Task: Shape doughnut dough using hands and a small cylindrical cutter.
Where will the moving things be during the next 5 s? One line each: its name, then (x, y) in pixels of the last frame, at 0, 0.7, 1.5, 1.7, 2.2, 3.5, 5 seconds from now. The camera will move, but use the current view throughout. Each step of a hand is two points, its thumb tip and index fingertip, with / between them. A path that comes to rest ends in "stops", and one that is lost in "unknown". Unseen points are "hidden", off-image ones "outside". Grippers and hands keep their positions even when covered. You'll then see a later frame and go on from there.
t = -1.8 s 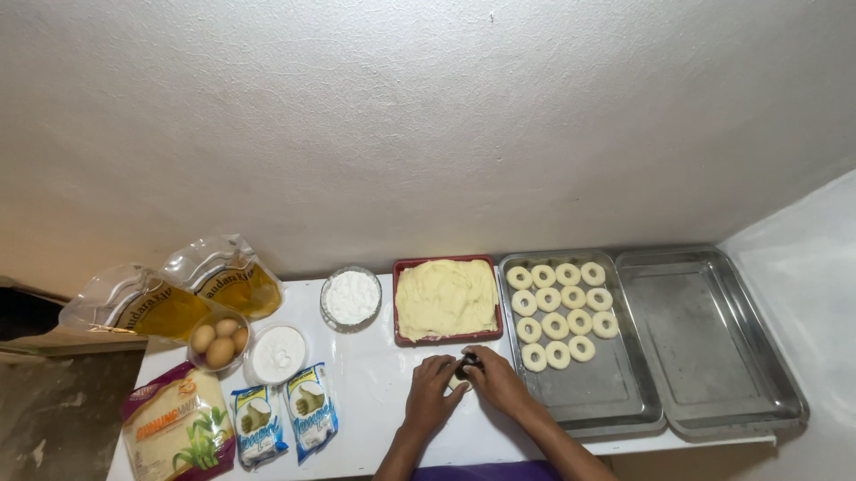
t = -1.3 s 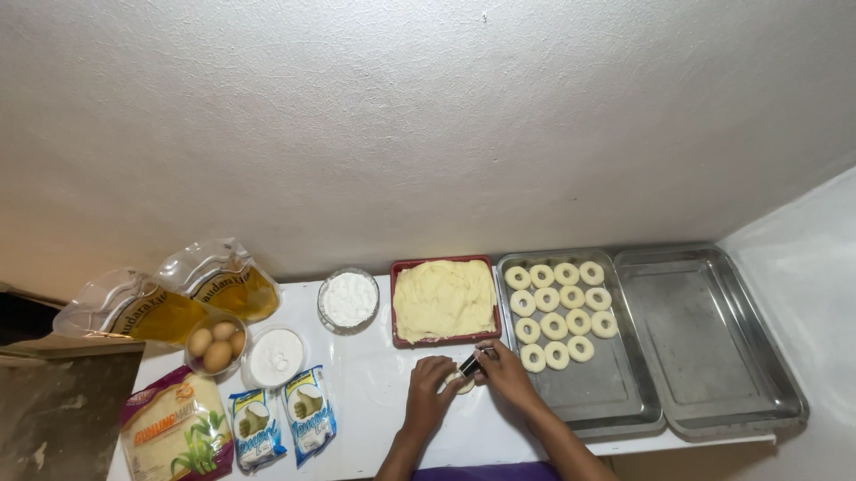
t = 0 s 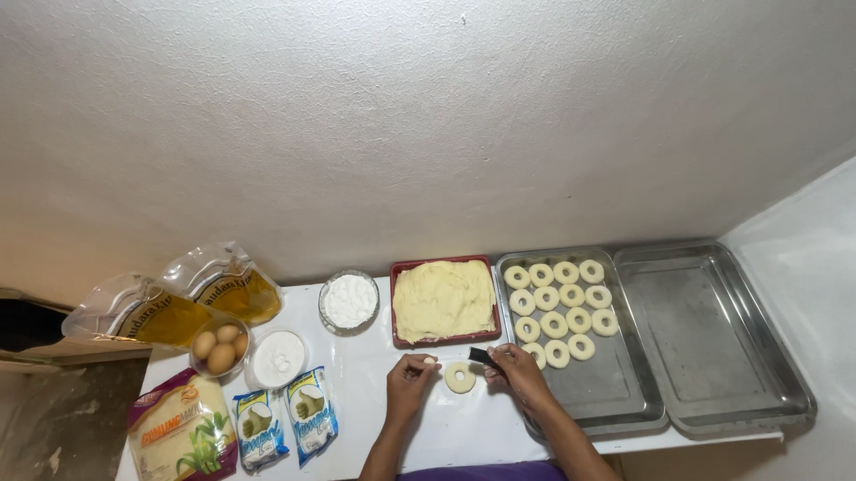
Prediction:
small black cylindrical cutter: (481, 357) (478, 356) (478, 359) (477, 355) (478, 355) (369, 361) (392, 372)
small dough scrap: (431, 361) (427, 339) hidden hidden hidden hidden hidden
left hand: (432, 365)/(429, 367) (427, 341)/(427, 334) (429, 329)/(433, 308) (433, 332)/(433, 312) (428, 339)/(434, 313) (374, 369)/(363, 361) (434, 383)/(441, 365)
right hand: (493, 349)/(491, 357) (486, 359)/(487, 362) (485, 362)/(486, 364) (488, 357)/(487, 361) (489, 359)/(487, 360) (459, 400)/(462, 383) (458, 394)/(465, 377)

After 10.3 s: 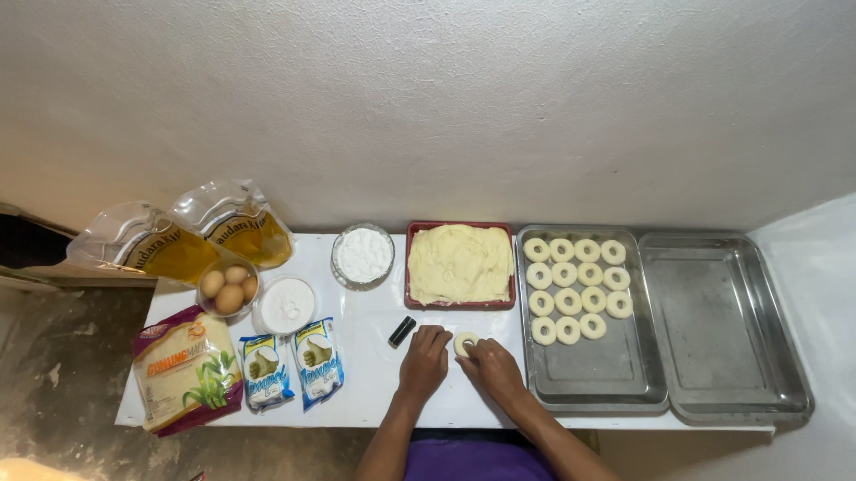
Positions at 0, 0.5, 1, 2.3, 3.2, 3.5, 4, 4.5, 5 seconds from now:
left hand: (442, 348)/(449, 335) (442, 348)/(449, 334) (443, 346)/(449, 334) (455, 362)/(457, 331) (463, 369)/(455, 329) (464, 366)/(454, 334) (444, 362)/(448, 328) (440, 357)/(442, 326) (464, 365)/(457, 331)
right hand: (460, 361)/(467, 350) (463, 362)/(468, 349) (458, 362)/(463, 355) (452, 364)/(466, 329) (466, 374)/(473, 337) (465, 387)/(473, 349) (463, 369)/(465, 351) (479, 344)/(484, 335) (459, 361)/(480, 325)

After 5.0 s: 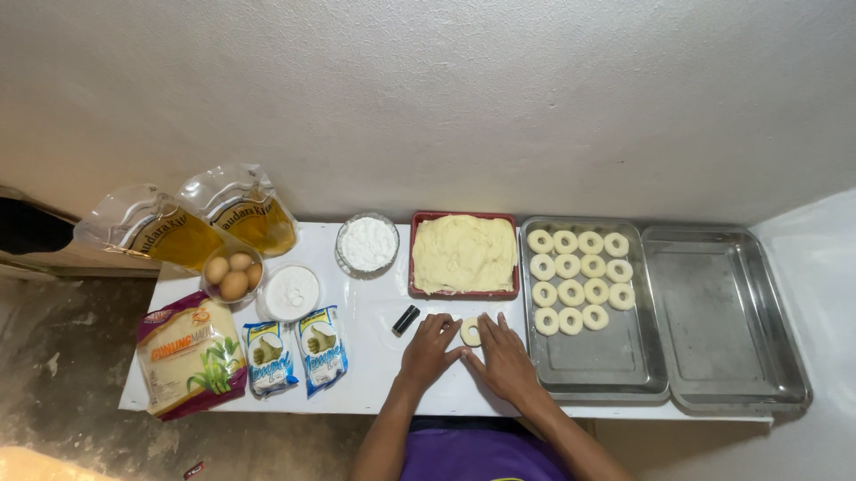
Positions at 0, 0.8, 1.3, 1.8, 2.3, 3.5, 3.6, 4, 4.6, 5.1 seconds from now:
small black cylindrical cutter: (405, 319) (405, 319) (405, 319) (405, 319) (405, 319) (381, 304) (377, 302) (369, 293) stops
doughnut dough ring: (472, 331) (472, 330) (478, 332) (474, 333) (474, 330) (431, 318) (423, 314) (389, 316) (446, 326) (469, 326)
left hand: (467, 355)/(461, 322) (461, 347)/(456, 318) (479, 359)/(466, 319) (473, 350)/(465, 321) (457, 337)/(458, 329) (379, 317)/(371, 296) (375, 314)/(369, 294) (365, 308)/(360, 284) (376, 309)/(372, 284) (441, 329)/(446, 310)
right hand: (463, 352)/(484, 316) (456, 366)/(461, 335) (472, 366)/(494, 325) (479, 358)/(477, 336) (471, 346)/(475, 332) (434, 334)/(432, 320) (425, 332)/(424, 316) (391, 340)/(391, 320) (445, 346)/(450, 329) (484, 322)/(487, 313)

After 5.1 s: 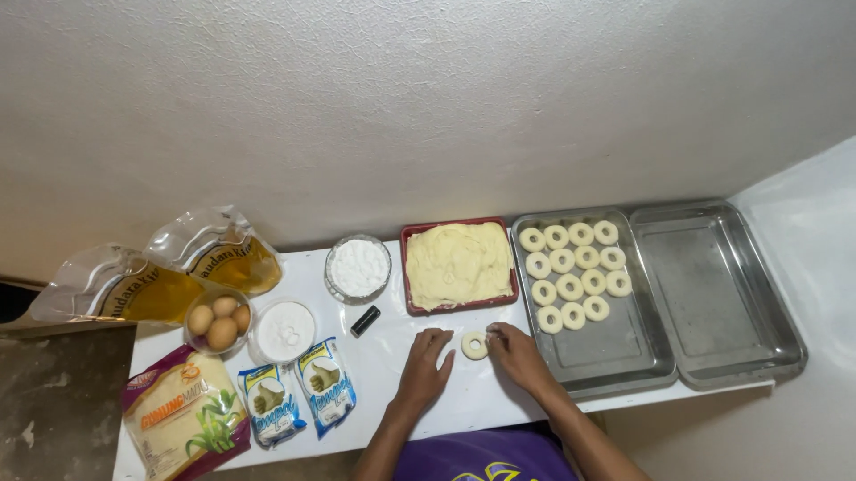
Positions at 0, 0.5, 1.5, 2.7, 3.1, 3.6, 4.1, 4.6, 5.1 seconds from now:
left hand: (448, 354)/(450, 334) (471, 366)/(464, 336) (470, 364)/(460, 331) (470, 360)/(463, 338) (460, 354)/(462, 346) (439, 337)/(444, 332) (474, 369)/(463, 335) (467, 366)/(458, 335) (483, 368)/(466, 332)
right hand: (490, 339)/(491, 328) (464, 369)/(482, 330) (467, 381)/(472, 335) (468, 401)/(479, 356) (478, 384)/(476, 352) (482, 349)/(481, 351) (470, 366)/(484, 332) (462, 367)/(469, 333) (477, 365)/(486, 330)

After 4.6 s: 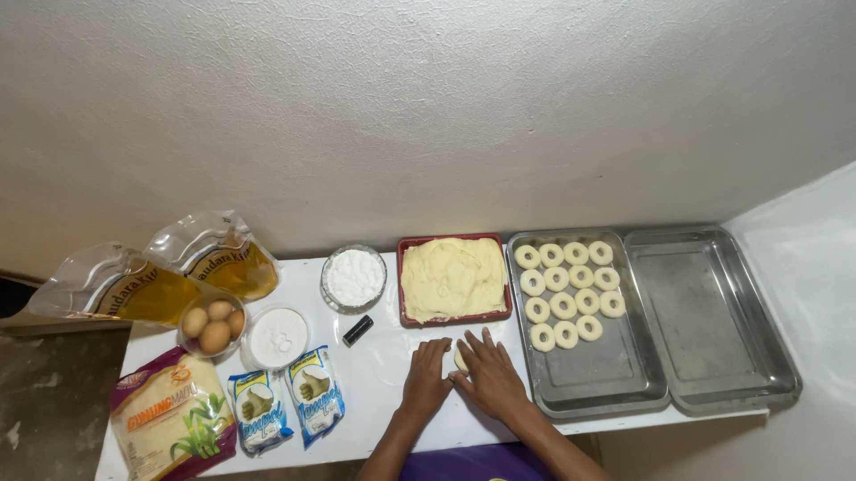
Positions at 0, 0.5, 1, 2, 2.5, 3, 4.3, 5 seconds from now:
left hand: (459, 375)/(451, 344) (475, 378)/(460, 342) (474, 375)/(462, 344) (477, 380)/(472, 358) (473, 380)/(467, 356) (457, 374)/(457, 367) (475, 382)/(463, 350) (462, 377)/(453, 339)
right hand: (453, 376)/(463, 343) (468, 375)/(480, 340) (471, 405)/(481, 366) (478, 386)/(478, 358) (479, 387)/(476, 363) (468, 379)/(471, 365) (474, 386)/(482, 352) (457, 384)/(458, 348)

